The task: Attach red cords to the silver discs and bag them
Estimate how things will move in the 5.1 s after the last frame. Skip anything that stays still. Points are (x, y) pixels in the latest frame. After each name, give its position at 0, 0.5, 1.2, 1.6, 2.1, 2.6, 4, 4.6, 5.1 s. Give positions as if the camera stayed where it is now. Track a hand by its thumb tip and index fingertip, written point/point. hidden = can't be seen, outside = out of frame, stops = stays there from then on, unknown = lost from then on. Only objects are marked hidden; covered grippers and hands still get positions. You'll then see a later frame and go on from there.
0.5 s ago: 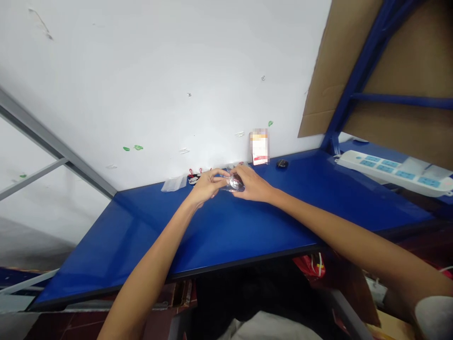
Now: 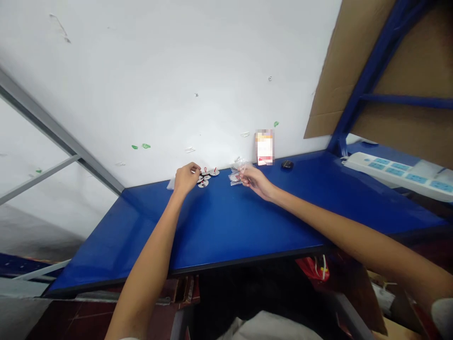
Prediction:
small clear plastic bag: (239, 178) (246, 182) (241, 185) (240, 185) (239, 191) (241, 192) (236, 182) stops
silver disc with red cord: (243, 179) (248, 184) (245, 190) (246, 193) (245, 197) hidden hidden hidden hidden
silver disc with red cord: (202, 183) (204, 182) (205, 175) (217, 166) (233, 185) (237, 188) hidden hidden hidden
left hand: (198, 171)/(201, 171) (201, 183)/(205, 182) (205, 174)/(203, 176) (216, 169)/(213, 164) (231, 189)/(232, 185) (236, 185)/(240, 184) (233, 176)/(230, 172) (233, 180)/(231, 179) (232, 177)/(229, 167)
right hand: (239, 175)/(240, 174) (245, 178)/(239, 174) (239, 185)/(234, 188) (238, 185)/(233, 191) (240, 193)/(234, 200) (242, 195)/(235, 198) (235, 178)/(231, 176) (235, 184)/(238, 188) (237, 176)/(240, 184)

